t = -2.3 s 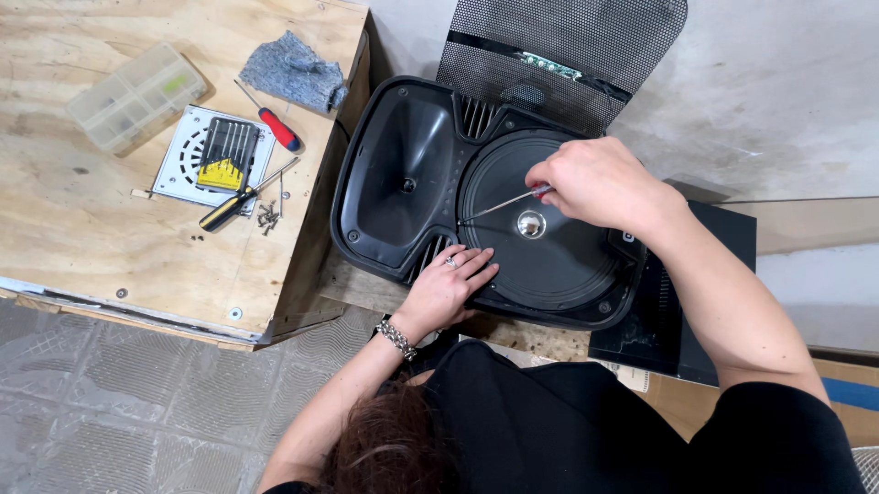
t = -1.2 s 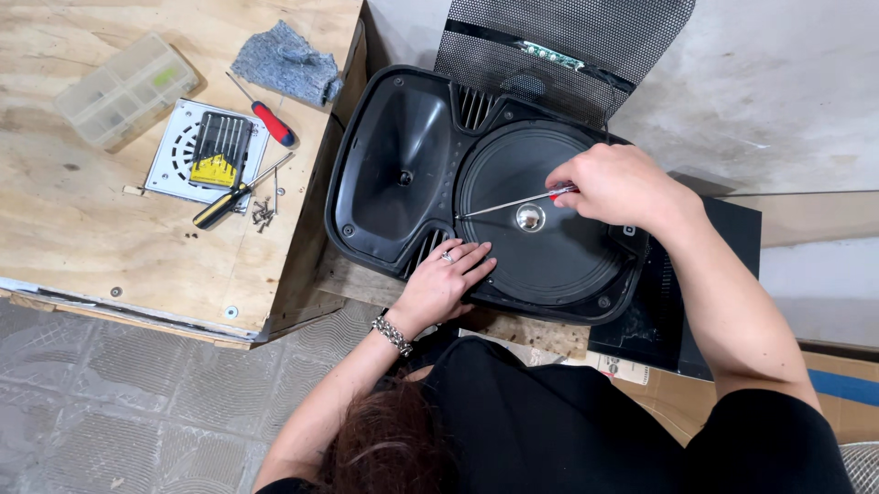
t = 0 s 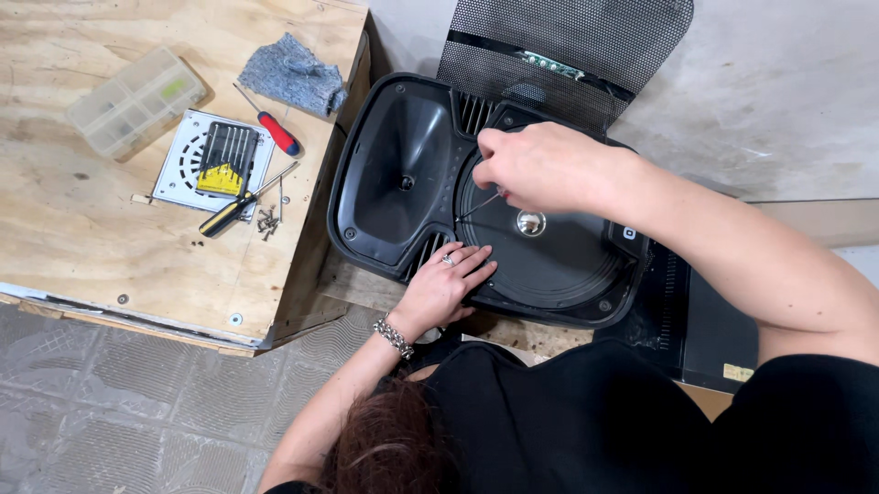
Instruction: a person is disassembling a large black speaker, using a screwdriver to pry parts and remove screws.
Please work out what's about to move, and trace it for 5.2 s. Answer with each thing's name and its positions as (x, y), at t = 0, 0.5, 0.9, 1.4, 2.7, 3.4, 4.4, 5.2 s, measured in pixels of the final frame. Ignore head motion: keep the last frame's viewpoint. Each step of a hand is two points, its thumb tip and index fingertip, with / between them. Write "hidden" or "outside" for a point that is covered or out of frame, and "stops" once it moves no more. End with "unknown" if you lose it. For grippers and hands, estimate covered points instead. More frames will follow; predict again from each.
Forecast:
long screwdriver with translucent red handle: (496, 198) (480, 197) (483, 180) (482, 181) (483, 183) (486, 183) (480, 194) (483, 192)
right hand: (512, 193)/(496, 186) (484, 182)/(488, 170) (504, 170)/(500, 165) (492, 168)/(509, 158) (504, 174)/(515, 167) (495, 171)/(523, 157) (504, 190)/(505, 179) (512, 186)/(510, 178)

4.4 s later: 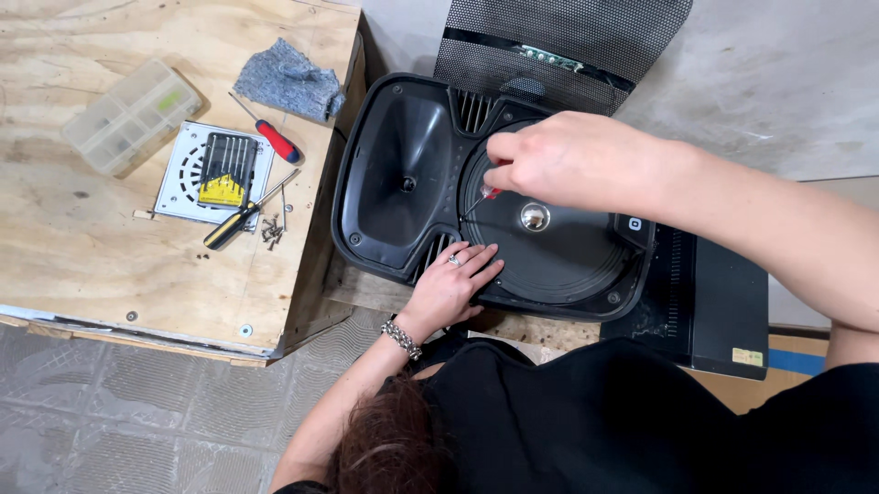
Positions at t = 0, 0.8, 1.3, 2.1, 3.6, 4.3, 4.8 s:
long screwdriver with translucent red handle: (488, 195) (491, 193) (491, 195) (490, 199) (480, 207) stops

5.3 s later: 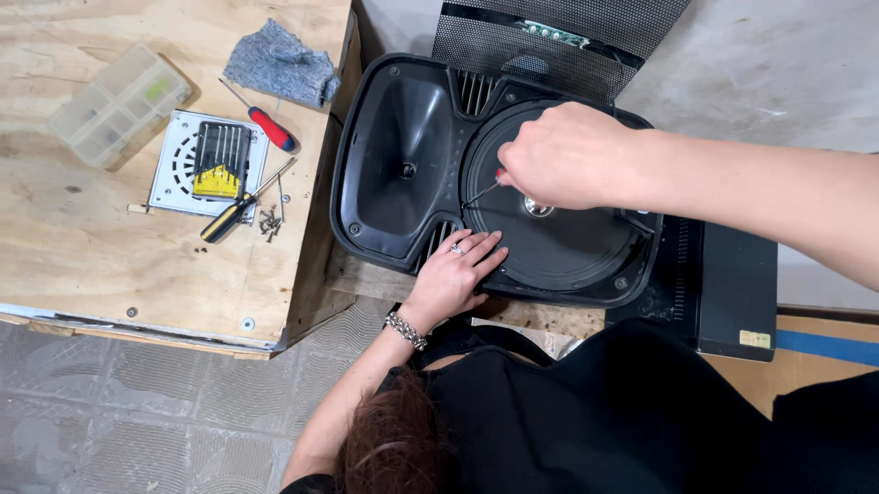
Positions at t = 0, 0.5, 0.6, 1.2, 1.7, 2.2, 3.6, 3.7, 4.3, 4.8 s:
long screwdriver with translucent red handle: (494, 185) (494, 185) (503, 175) (493, 185) (482, 197) (495, 180) (481, 191) (472, 200) (478, 194) (486, 190)
right hand: (505, 167)/(537, 169) (519, 172)/(524, 165) (521, 159)/(542, 160) (537, 160)/(531, 163) (515, 186)/(512, 178) (522, 174)/(532, 175) (502, 189)/(511, 177) (491, 194)/(492, 176) (502, 169)/(510, 173) (504, 173)/(526, 177)

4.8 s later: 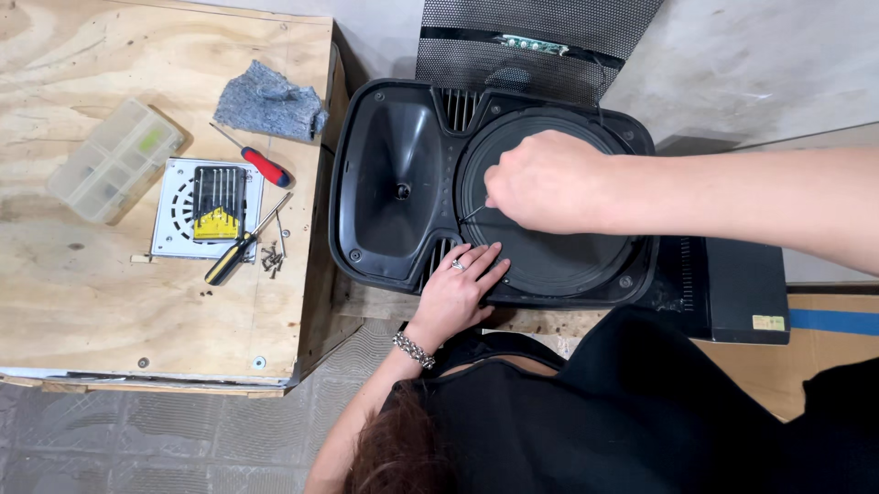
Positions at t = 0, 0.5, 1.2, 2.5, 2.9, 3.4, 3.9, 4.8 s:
long screwdriver with translucent red handle: (481, 209) (470, 215) (469, 216) (478, 208) (473, 214) (473, 218) (485, 190) (486, 201)
right hand: (497, 190)/(519, 191) (491, 198)/(497, 187) (490, 201)/(491, 189) (500, 176)/(512, 184) (499, 197)/(498, 191) (492, 196)/(501, 188) (515, 170)/(526, 172) (494, 190)/(524, 180)

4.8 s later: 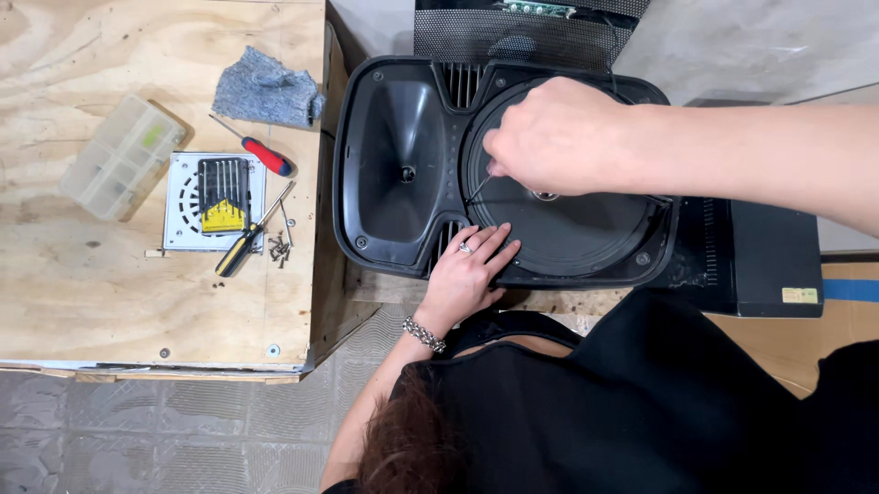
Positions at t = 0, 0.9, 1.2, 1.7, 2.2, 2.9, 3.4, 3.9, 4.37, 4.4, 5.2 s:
long screwdriver with translucent red handle: (486, 180) (469, 196) (470, 196) (524, 154) (502, 210) (371, 231) (261, 265) (259, 279) (233, 260) (231, 253) (505, 89)
left hand: (498, 289)/(517, 243) (499, 289)/(515, 244) (499, 289)/(515, 245) (497, 291)/(515, 243) (503, 277)/(509, 248) (345, 314)/(351, 305) (305, 322)/(303, 322) (306, 323)/(305, 322) (309, 321)/(309, 319) (309, 321)/(309, 318) (474, 285)/(473, 228)
right hand: (494, 167)/(525, 155) (485, 167)/(492, 164) (489, 167)/(494, 165) (525, 161)/(537, 146) (539, 232)/(515, 223) (371, 259)/(400, 266) (291, 253)/(299, 252) (293, 256)/(304, 255) (272, 255)/(287, 245) (271, 252)/(287, 240) (491, 143)/(485, 131)

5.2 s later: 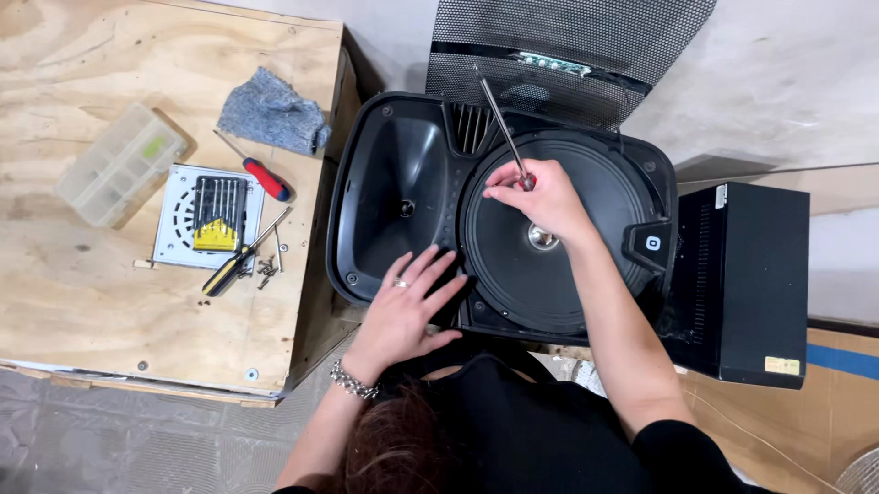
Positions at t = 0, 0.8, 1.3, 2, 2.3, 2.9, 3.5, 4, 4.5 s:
long screwdriver with translucent red handle: (511, 144) (502, 136) (476, 156) (476, 167) (475, 169) (467, 175) (460, 177) (457, 173) (481, 156)
left hand: (459, 334)/(464, 279) (459, 296)/(489, 268) (462, 289)/(489, 269) (445, 320)/(487, 275) stops
right hand: (491, 195)/(487, 182) (485, 168)/(485, 163) (476, 171)/(481, 165) (478, 169)/(481, 173) (477, 169)/(479, 173) (484, 169)/(479, 171) (480, 170)/(477, 174) (479, 176)/(477, 175) (484, 173)/(485, 171)

